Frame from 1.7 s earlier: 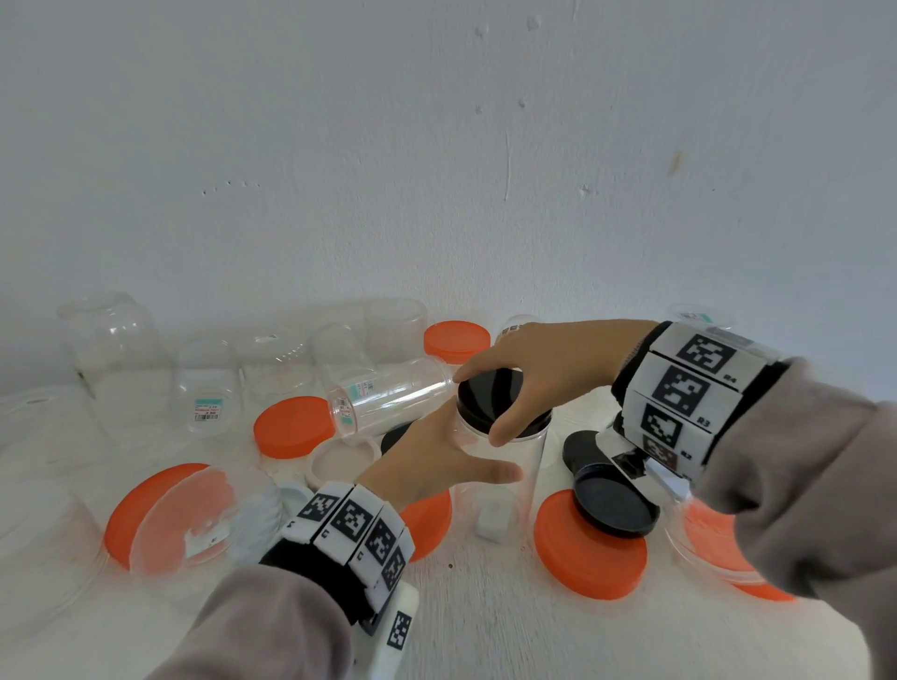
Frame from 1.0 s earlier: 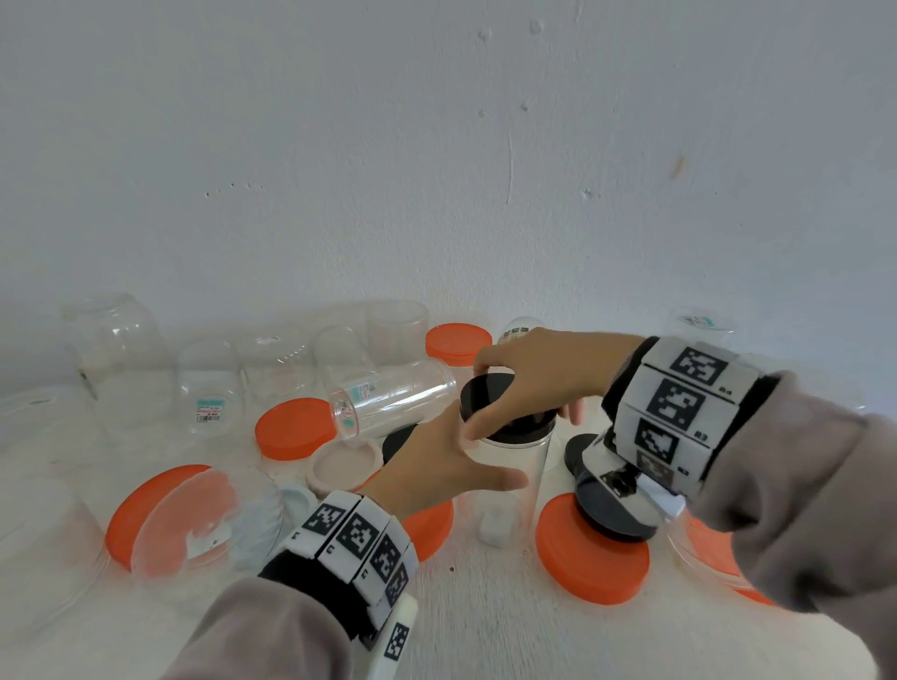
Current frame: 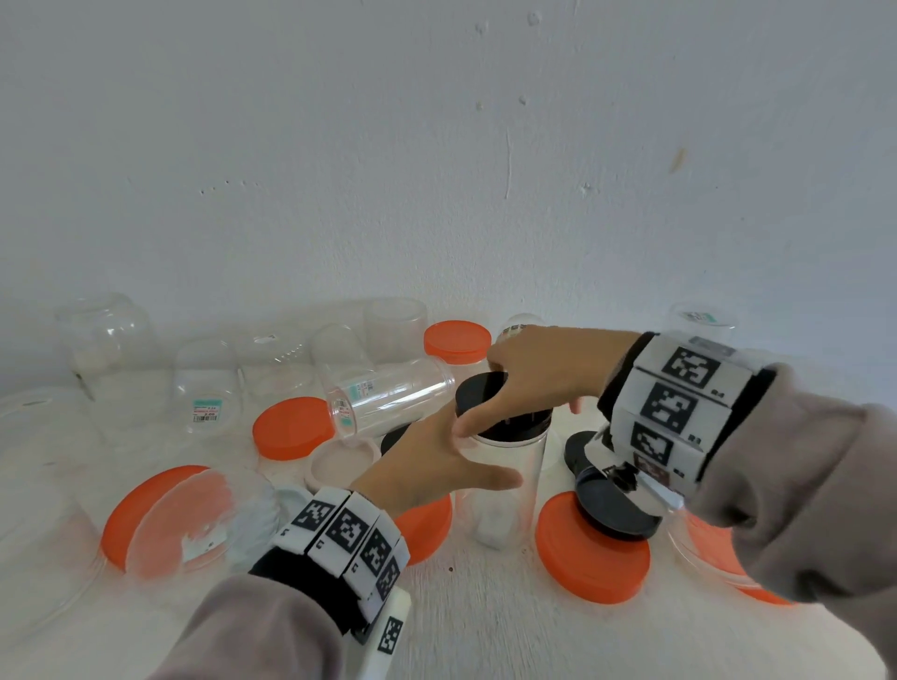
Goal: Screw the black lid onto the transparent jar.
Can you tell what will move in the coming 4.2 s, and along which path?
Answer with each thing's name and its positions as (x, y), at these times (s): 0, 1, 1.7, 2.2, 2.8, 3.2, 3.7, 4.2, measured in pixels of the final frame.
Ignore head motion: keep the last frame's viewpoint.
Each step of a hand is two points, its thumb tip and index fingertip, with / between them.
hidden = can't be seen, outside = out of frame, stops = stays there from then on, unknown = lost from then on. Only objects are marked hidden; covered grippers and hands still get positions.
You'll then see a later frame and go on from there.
right hand: (457, 434)/(496, 392) (494, 459)/(463, 395) (485, 454)/(459, 393) (492, 454)/(448, 393) (474, 451)/(473, 396) (501, 455)/(446, 393) (504, 457)/(455, 388) (501, 459)/(460, 389)

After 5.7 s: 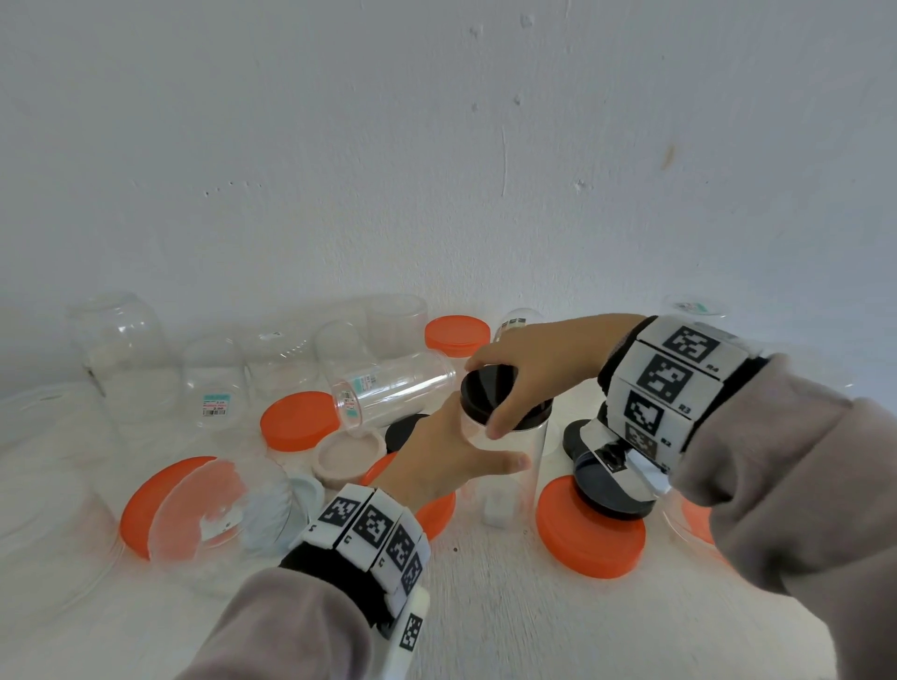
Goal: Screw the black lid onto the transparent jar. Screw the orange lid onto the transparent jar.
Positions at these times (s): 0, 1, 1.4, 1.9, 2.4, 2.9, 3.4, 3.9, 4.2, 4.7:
black lid: (505, 397) (503, 398) (493, 396) (507, 394) outside (818, 292) (767, 294) stops
tall transparent jar: (502, 477) (501, 475) (503, 479) (508, 472) (800, 248) (774, 323) (755, 334) (763, 339) stops
orange lid: (428, 510) (428, 510) (428, 510) (423, 513) (421, 500) (412, 498) (403, 495) (439, 478) (451, 460) (425, 450)
wide transparent jar: (687, 522) (687, 522) (687, 522) (687, 522) (687, 522) (687, 522) (687, 522) (687, 522) (800, 470) (773, 479)
left hand: (531, 459)/(491, 382) (530, 455)/(496, 379) (532, 454)/(493, 377) (465, 506)/(438, 437) (456, 512)/(426, 439) (447, 510)/(414, 440) (436, 505)/(398, 442) (476, 482)/(439, 418) (493, 466)/(442, 405) (438, 424)/(427, 392)
right hand: (480, 437)/(463, 378) (470, 424)/(466, 382) (469, 413)/(475, 388) (477, 414)/(484, 360) (853, 239)/outside (799, 314)/(807, 264) (768, 318)/(763, 293) (715, 347)/(689, 308) (711, 495)/(629, 417) (705, 504)/(626, 426)

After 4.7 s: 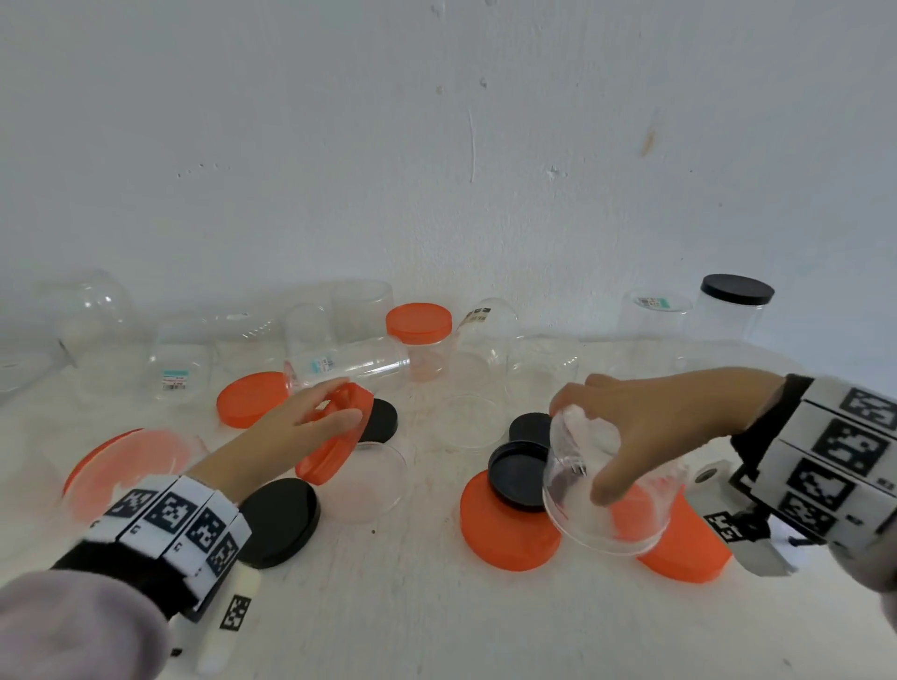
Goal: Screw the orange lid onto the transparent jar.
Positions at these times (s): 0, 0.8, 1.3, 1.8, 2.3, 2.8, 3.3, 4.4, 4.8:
orange lid: (336, 433) (311, 437) (325, 440) (398, 468) (441, 481) (418, 481) (428, 479) stops
wide transparent jar: (605, 481) (391, 486) (401, 537) (426, 522) (439, 541) (425, 542) (434, 538) (438, 532) (439, 532)
left hand: (359, 409)/(359, 377) (333, 392)/(346, 374) (348, 400)/(363, 372) (443, 471)/(429, 397) (487, 506)/(462, 416) (404, 563)/(388, 419) (421, 556)/(427, 441) (429, 548)/(429, 443) (430, 547)/(428, 442)
right hand: (588, 503)/(543, 420) (405, 509)/(433, 458) (416, 601)/(431, 491) (439, 566)/(441, 456) (460, 564)/(434, 474) (410, 535)/(411, 409) (397, 528)/(408, 431) (390, 516)/(407, 418) (383, 501)/(418, 421)

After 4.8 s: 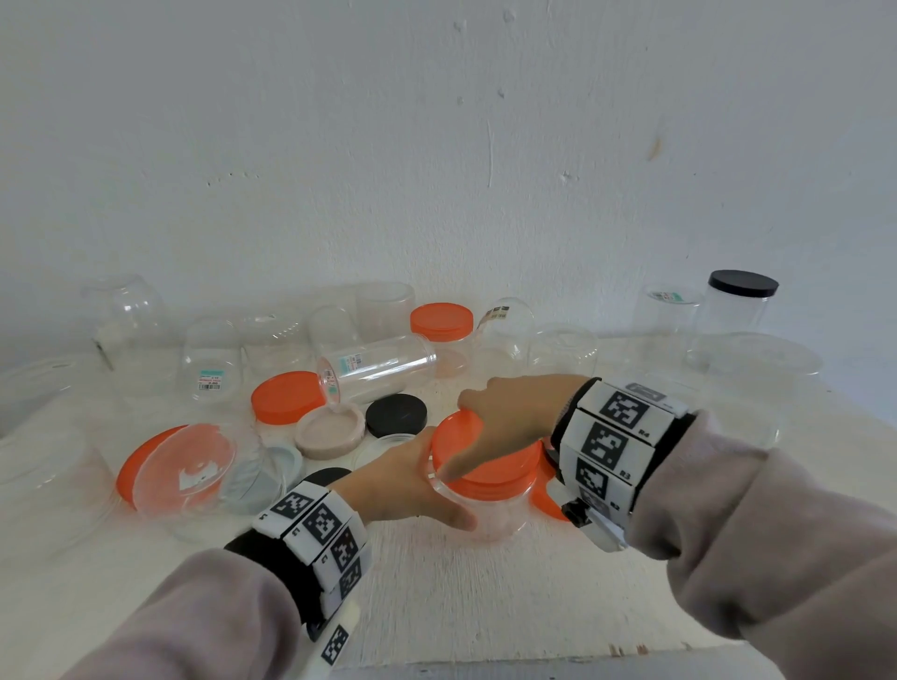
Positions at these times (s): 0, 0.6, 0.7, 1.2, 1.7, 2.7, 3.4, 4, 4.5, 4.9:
right hand: (437, 480)/(456, 410) (446, 487)/(440, 411) (462, 499)/(427, 414) (464, 498)/(426, 422) (474, 502)/(427, 421) (479, 502)/(428, 421) (451, 496)/(436, 419) (449, 495)/(443, 414) (453, 497)/(456, 412) (476, 502)/(447, 411)

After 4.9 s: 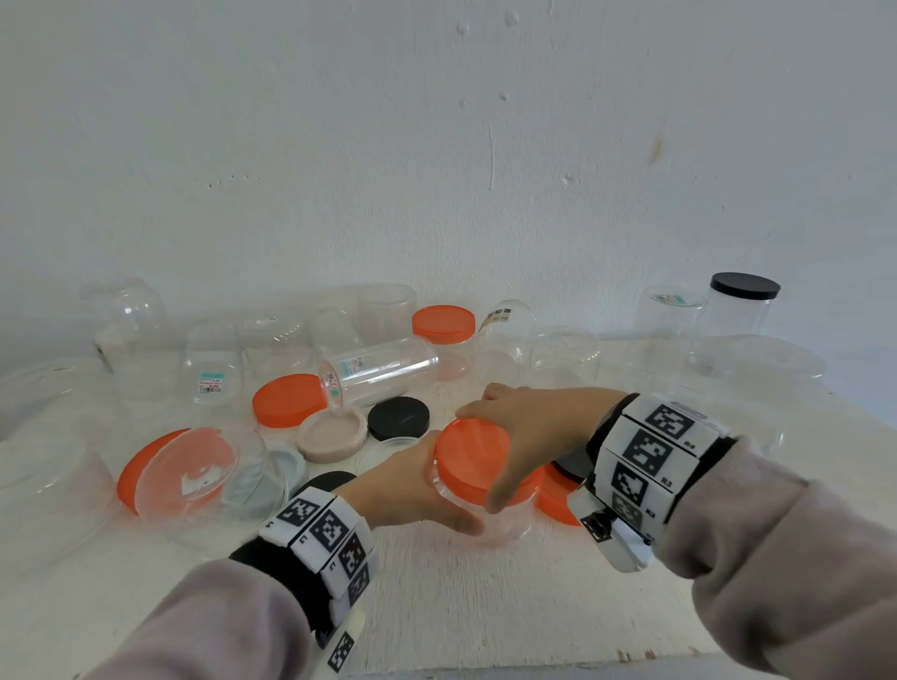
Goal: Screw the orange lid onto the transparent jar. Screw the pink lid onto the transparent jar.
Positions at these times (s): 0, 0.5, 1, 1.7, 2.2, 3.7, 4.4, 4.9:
orange lid: (488, 460) (490, 460) (499, 449) (467, 362) (466, 337) (523, 313) (515, 321) (515, 321)
wide transparent jar: (489, 516) (493, 515) (503, 502) (481, 402) (478, 375) (526, 344) (525, 355) (525, 355)
transparent jar with printed label: (506, 331) (506, 331) (506, 331) (508, 311) (508, 310) (570, 278) (514, 320) (483, 355)
left hand: (485, 531)/(467, 436) (485, 531)/(473, 438) (490, 523)/(465, 401) (470, 421)/(420, 358) (481, 374)/(415, 334) (503, 346)/(479, 318) (403, 386)/(392, 379) (359, 408)/(338, 419)
right hand: (481, 506)/(451, 414) (465, 503)/(464, 416) (483, 373)/(501, 348) (470, 353)/(494, 320) (462, 354)/(490, 326) (587, 245)/(586, 256) (549, 289)/(509, 309) (499, 387)/(475, 372)

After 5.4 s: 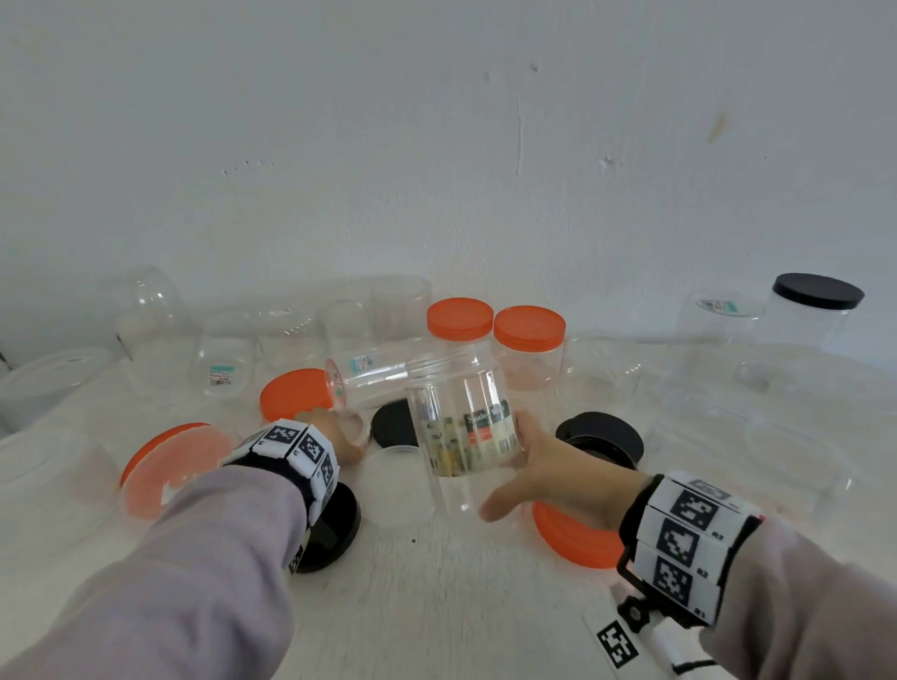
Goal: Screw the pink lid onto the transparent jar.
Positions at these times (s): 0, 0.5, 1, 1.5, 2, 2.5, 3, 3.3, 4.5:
pale pink lid: (350, 432) (355, 437) (365, 432) (464, 377) (489, 405) (486, 408) stops
transparent jar with printed label: (467, 435) (485, 443) (485, 456) (483, 460) (483, 469) (481, 474) stops
left hand: (362, 443)/(334, 429) (358, 426)/(334, 438) (409, 427)/(391, 405) (491, 389)/(470, 371) (510, 434)/(476, 339) (499, 459)/(449, 333) (503, 489)/(486, 377) (504, 488)/(480, 378) (510, 489)/(485, 377)
right hand: (482, 519)/(479, 432) (485, 543)/(494, 425) (489, 509)/(496, 390) (480, 503)/(497, 390) (482, 503)/(494, 382) (507, 496)/(516, 360) (486, 447)/(437, 362) (482, 454)/(434, 365) (470, 435)/(435, 366)

